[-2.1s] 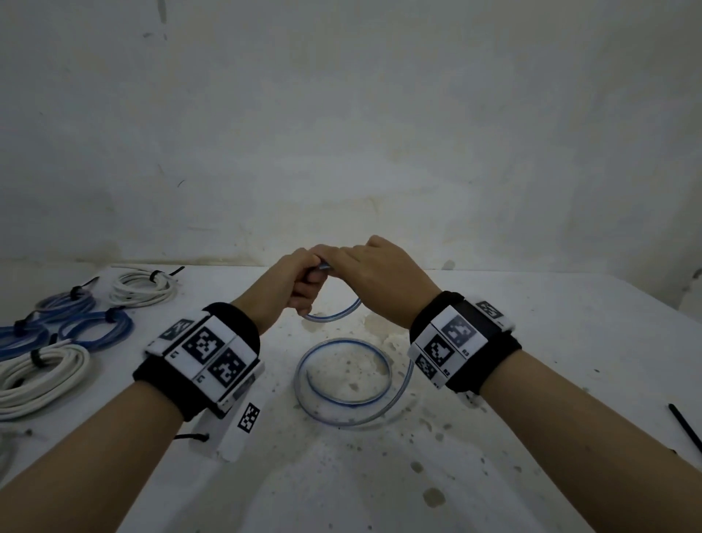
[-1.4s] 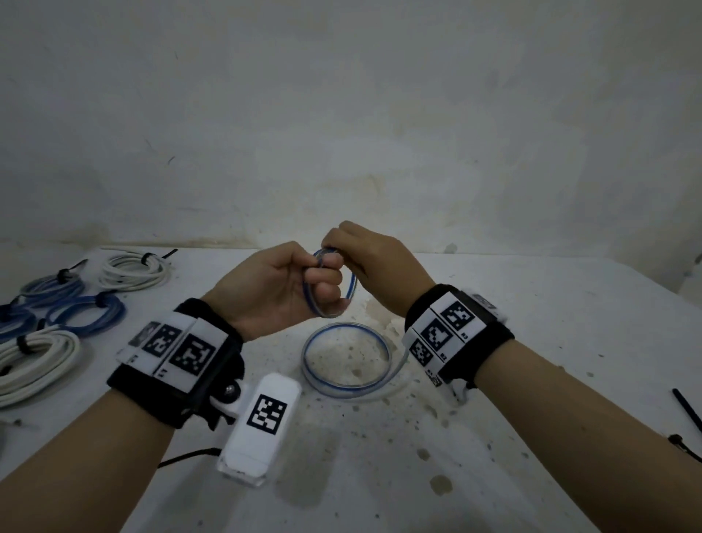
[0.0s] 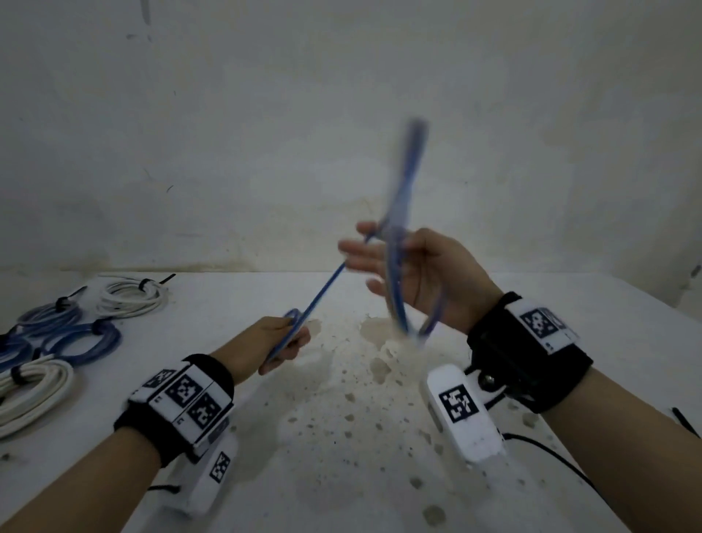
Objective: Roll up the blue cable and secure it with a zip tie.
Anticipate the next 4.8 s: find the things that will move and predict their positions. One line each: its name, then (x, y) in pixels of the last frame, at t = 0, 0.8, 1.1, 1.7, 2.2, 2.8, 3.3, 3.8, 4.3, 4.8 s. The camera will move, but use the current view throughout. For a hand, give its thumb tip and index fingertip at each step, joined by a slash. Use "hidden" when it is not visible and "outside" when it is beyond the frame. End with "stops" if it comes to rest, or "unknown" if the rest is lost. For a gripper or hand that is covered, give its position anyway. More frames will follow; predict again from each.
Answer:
blue cable: (373, 236) (333, 282) (307, 306) (337, 307) (289, 275) (316, 311) (333, 295) (340, 332) (430, 342) (502, 358)
black zip tie: (686, 422) (686, 422) (686, 422) (686, 422) (686, 422) (686, 422) (686, 422) (686, 422) (686, 422) (700, 458)
left hand: (303, 317)/(297, 348) (260, 167)/(268, 181) (244, 190)/(255, 214) (323, 270)/(350, 335) (274, 199)/(280, 228) (306, 261)/(311, 333) (313, 258)/(292, 302) (322, 267)/(333, 313) (436, 291)/(436, 328) (503, 301)/(505, 341)
right hand: (386, 241)/(358, 235) (354, 318)/(336, 314) (343, 345)/(326, 362) (345, 215)/(362, 205) (322, 340)/(330, 362) (308, 272)/(323, 272) (336, 293)/(322, 259) (351, 315)/(357, 300) (644, 396)/(618, 387) (691, 468)/(683, 456)

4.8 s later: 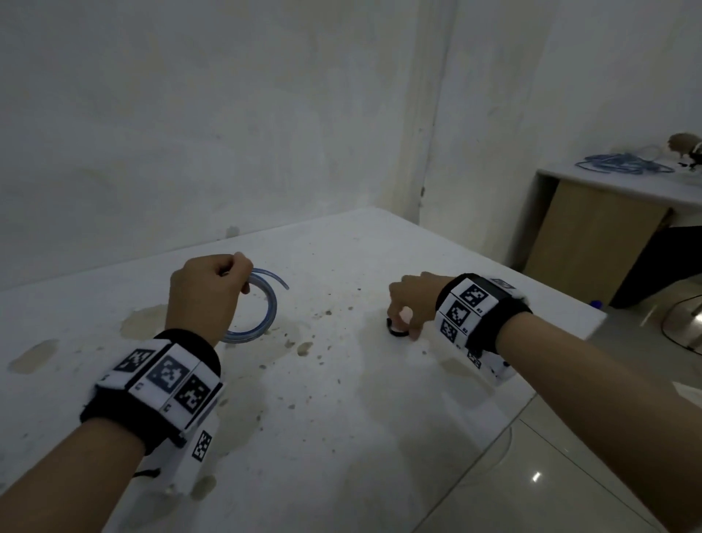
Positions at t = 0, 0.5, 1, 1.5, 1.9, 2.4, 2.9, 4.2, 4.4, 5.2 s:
blue cable: (248, 308) (78, 334) outside outside outside outside outside outside outside outside
black zip tie: (396, 329) (50, 366) outside outside outside outside outside outside outside outside
left hand: (236, 253)/(247, 291) (34, 276)/(62, 316) outside outside outside outside outside outside outside outside
right hand: (409, 335)/(405, 329) (113, 355)/(90, 371) outside outside outside outside outside outside outside outside

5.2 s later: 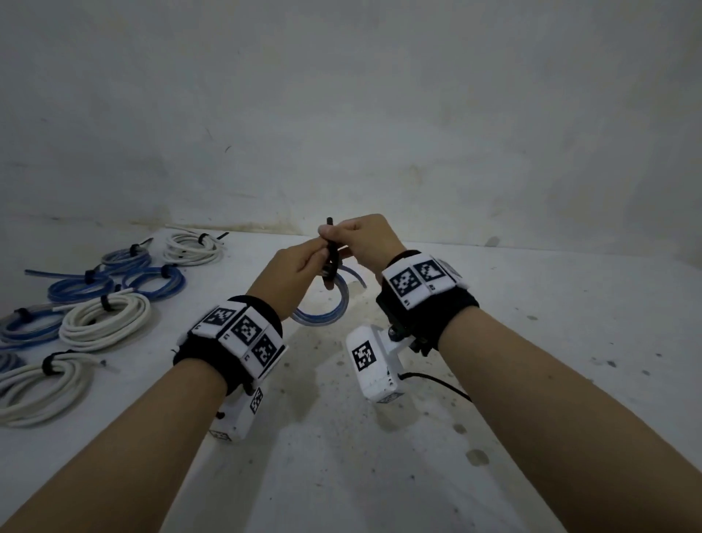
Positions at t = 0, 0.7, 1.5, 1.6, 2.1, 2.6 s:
blue cable: (322, 297) (322, 294) (262, 290) (237, 297) (185, 336) (156, 349)
black zip tie: (331, 252) (332, 233) (260, 243) (244, 257) (201, 306) (168, 324)
left hand: (324, 243)/(340, 257) (337, 270)/(327, 240) (256, 248)/(261, 241) (236, 253)/(238, 243) (176, 320)/(176, 298) (124, 389)/(103, 333)
right hand: (318, 226)/(325, 247) (333, 194)/(336, 205) (253, 211)/(249, 237) (232, 236)/(226, 255) (201, 325)/(196, 302) (151, 373)/(175, 307)

